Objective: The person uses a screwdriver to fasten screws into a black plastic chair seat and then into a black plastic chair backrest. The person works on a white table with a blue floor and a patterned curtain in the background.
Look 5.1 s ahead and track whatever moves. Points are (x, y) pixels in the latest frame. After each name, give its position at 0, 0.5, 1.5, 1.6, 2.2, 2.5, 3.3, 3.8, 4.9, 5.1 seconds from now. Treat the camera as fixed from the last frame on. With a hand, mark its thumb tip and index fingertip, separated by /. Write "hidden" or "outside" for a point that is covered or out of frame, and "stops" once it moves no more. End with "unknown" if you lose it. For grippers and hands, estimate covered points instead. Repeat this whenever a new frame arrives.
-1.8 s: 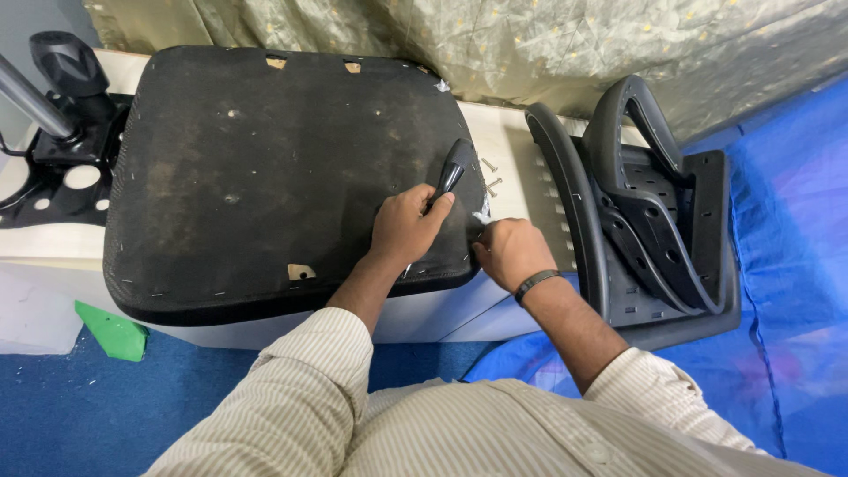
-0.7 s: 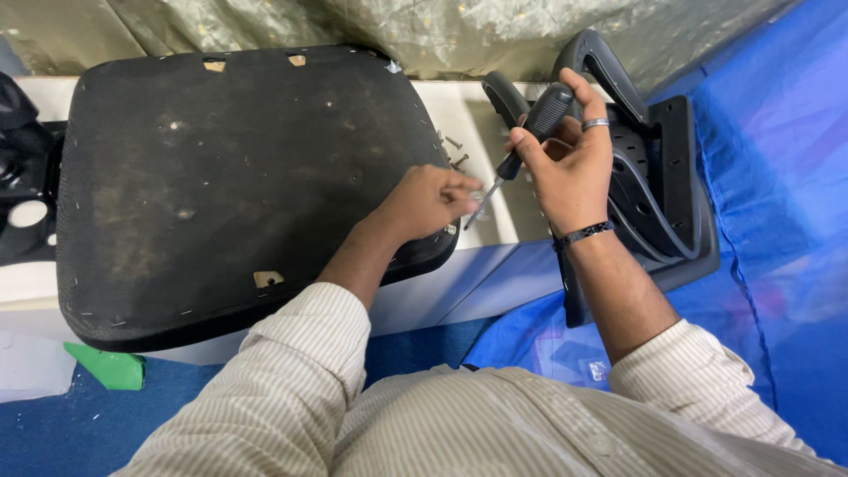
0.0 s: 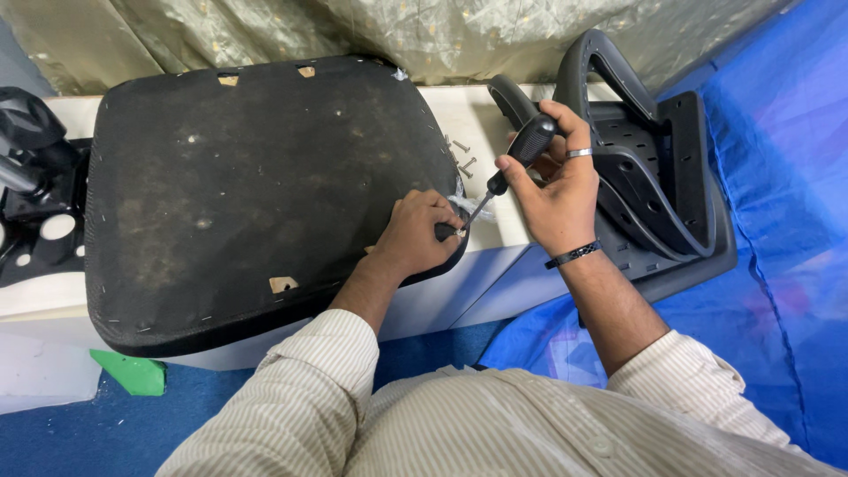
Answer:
left hand: (456, 240)/(457, 228) (457, 236)/(459, 229) (456, 230)/(459, 228) (456, 231)/(457, 229) (455, 232)/(459, 225) (477, 198)/(480, 153) (496, 202)/(496, 180) stops
right hand: (501, 160)/(544, 105) (496, 170)/(535, 116) (497, 175)/(540, 123) (498, 175)/(542, 122) (503, 165)/(548, 111) (506, 178)/(508, 126) (500, 157)/(512, 129) (504, 149)/(513, 118) (511, 153)/(520, 119) (524, 158)/(518, 121)

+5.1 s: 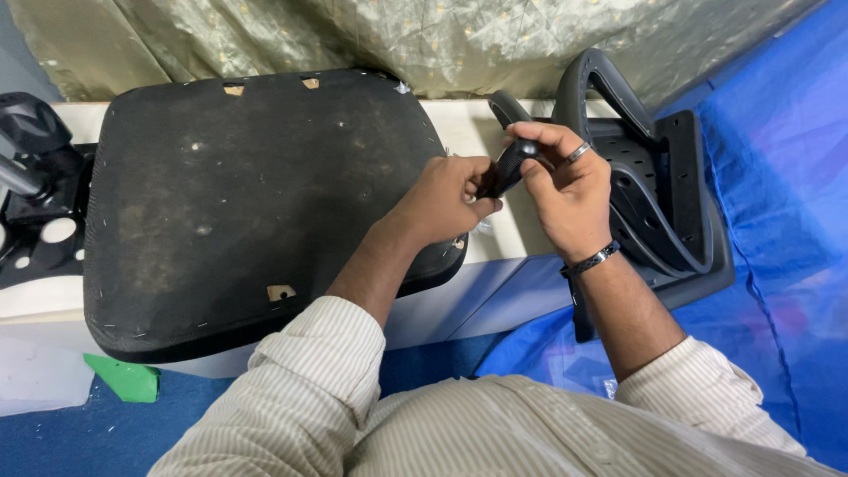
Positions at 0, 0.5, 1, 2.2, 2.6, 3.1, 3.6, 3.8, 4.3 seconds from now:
left hand: (503, 209)/(494, 186) (458, 258)/(460, 239) (463, 250)/(461, 240) (503, 206)/(495, 178) (509, 213)/(506, 185) (507, 216)/(499, 189) (499, 211)/(500, 181) (500, 215)/(495, 183) (503, 213)/(504, 165)
right hand: (524, 168)/(518, 132) (530, 159)/(517, 133) (518, 160)/(516, 134) (517, 160)/(507, 139) (523, 169)/(518, 147) (508, 178)/(528, 137) (526, 171)/(521, 139) (510, 167)/(514, 146) (526, 161)/(525, 138)

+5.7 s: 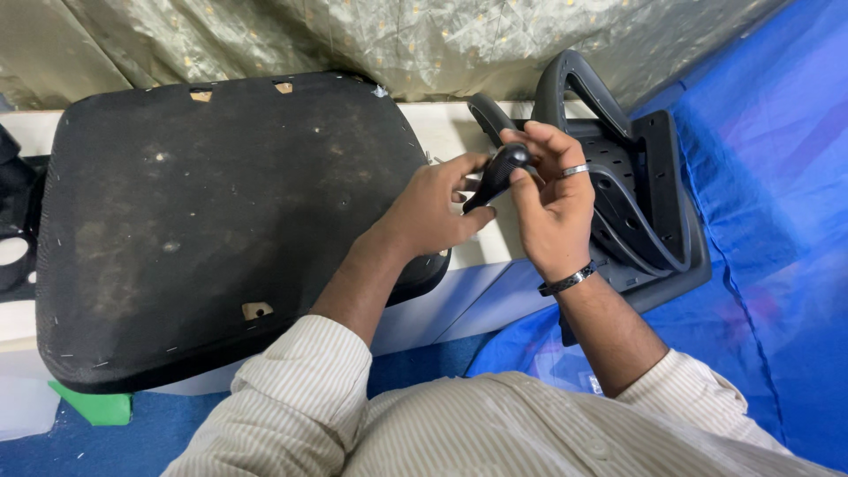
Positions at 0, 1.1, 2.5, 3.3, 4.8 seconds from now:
left hand: (493, 213)/(497, 169) (482, 213)/(469, 183) (484, 203)/(487, 172) (498, 210)/(495, 173) (479, 218)/(473, 193)
right hand: (514, 174)/(528, 136) (494, 169)/(499, 151) (509, 166)/(511, 129) (515, 170)/(524, 135) (491, 171)/(491, 138)

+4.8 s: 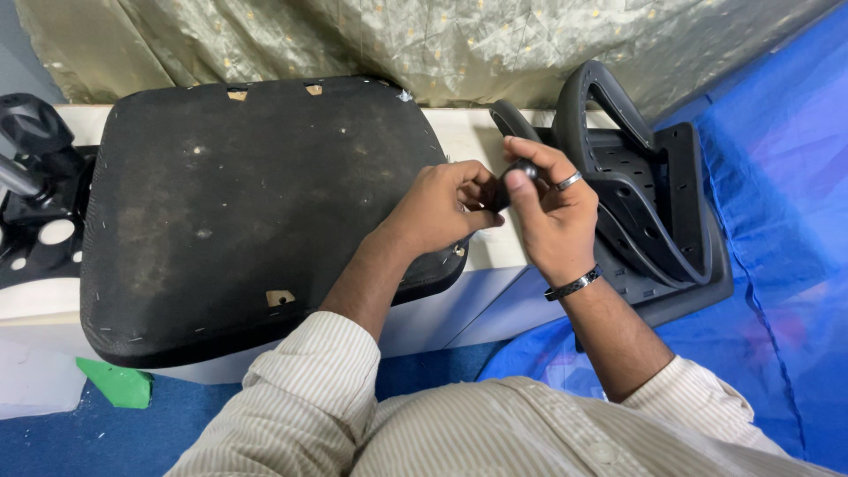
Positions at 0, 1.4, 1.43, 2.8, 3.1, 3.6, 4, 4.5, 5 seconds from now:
black-handled screwdriver: (501, 193) (505, 187) (504, 187) (438, 200) (427, 190) (412, 179) stops
small metal screw: (460, 249) (460, 249) (460, 249) (464, 249) (463, 250) (464, 251) (461, 250) (459, 255) (463, 208)
left hand: (497, 222)/(493, 197) (517, 213)/(500, 181) (516, 213)/(502, 181) (444, 199)/(437, 199) (435, 188)/(429, 194) (419, 183)/(420, 202) (409, 179)/(420, 184) stops
right hand: (512, 176)/(513, 144) (513, 170)/(521, 153) (516, 168)/(521, 149) (462, 256)/(466, 243) (463, 257)/(468, 252) (462, 251)/(468, 253) (459, 250)/(468, 253) (460, 256)/(472, 256) (466, 205)/(476, 204)

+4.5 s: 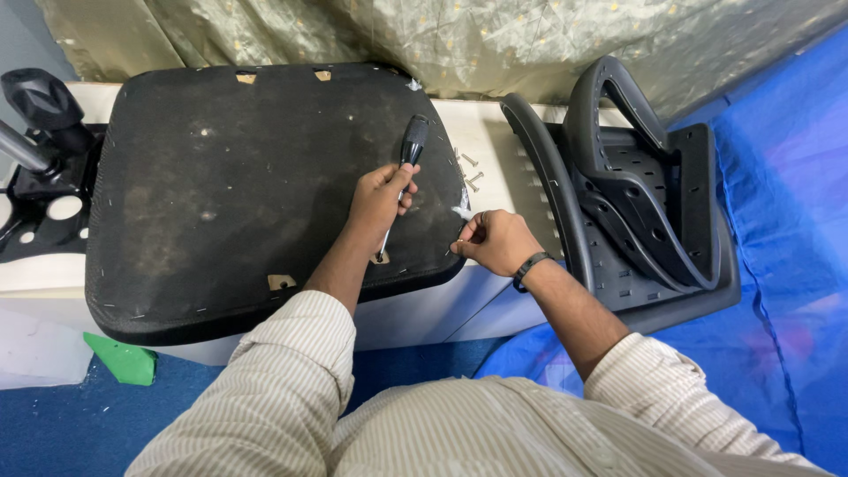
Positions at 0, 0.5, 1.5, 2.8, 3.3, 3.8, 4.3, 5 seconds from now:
black-handled screwdriver: (405, 167) (407, 170) (409, 175) (629, 189) (596, 181) (582, 182) (581, 166) (286, 102)
pair of black plastic armrests: (639, 184) (639, 184) (639, 184) (639, 184) (639, 184) (648, 157) (649, 148) (458, 74)
small metal screw: (456, 246) (461, 199) (473, 160) hidden hidden hidden hidden hidden
left hand: (409, 168)/(422, 173) (411, 167)/(424, 173) (419, 179)/(423, 184) (615, 227)/(587, 188) (637, 198)/(607, 203) (641, 173)/(598, 193) (628, 182)/(601, 177) (322, 39)/(325, 108)
right hand: (457, 248)/(470, 249) (465, 198)/(476, 197) (481, 168)/(473, 161) (662, 141)/(673, 126) (708, 188)/(717, 221) (629, 232)/(622, 229) (634, 238)/(636, 237) (536, 173)/(512, 168)

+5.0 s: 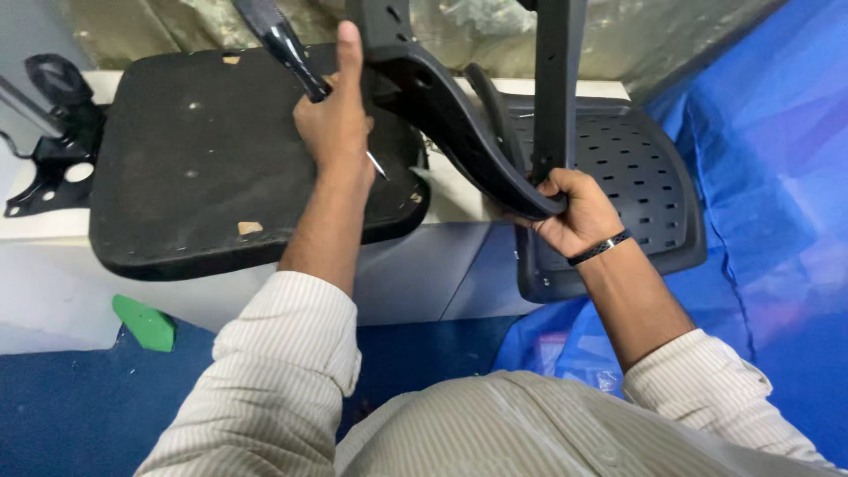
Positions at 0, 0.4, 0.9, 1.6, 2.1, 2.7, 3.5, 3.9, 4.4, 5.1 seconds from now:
black-handled screwdriver: (313, 87) (235, 103) (212, 56) (405, 69) (660, 134) (676, 82) (636, 55) (635, 48) (634, 38) (645, 12)
pair of black plastic armrests: (470, 80) (367, 102) (335, 85) (279, 84) stops
left hand: (349, 36)/(347, 97) (280, 71)/(277, 95) (251, 35)/(247, 48) (414, 74)/(408, 84) (612, 171)/(602, 147) (549, 116)/(495, 94) (562, 107)/(563, 110) (564, 105)/(565, 107) (557, 105)/(562, 103) (574, 83)/(573, 93)
right hand: (544, 185)/(523, 177) (474, 182)/(474, 182) (467, 121)/(442, 159) (531, 106)/(509, 111) (684, 119)/(683, 105) (695, 76)/(782, 34) (645, 54)/(699, 14) (645, 43)/(700, 1) (644, 29)/outside outside

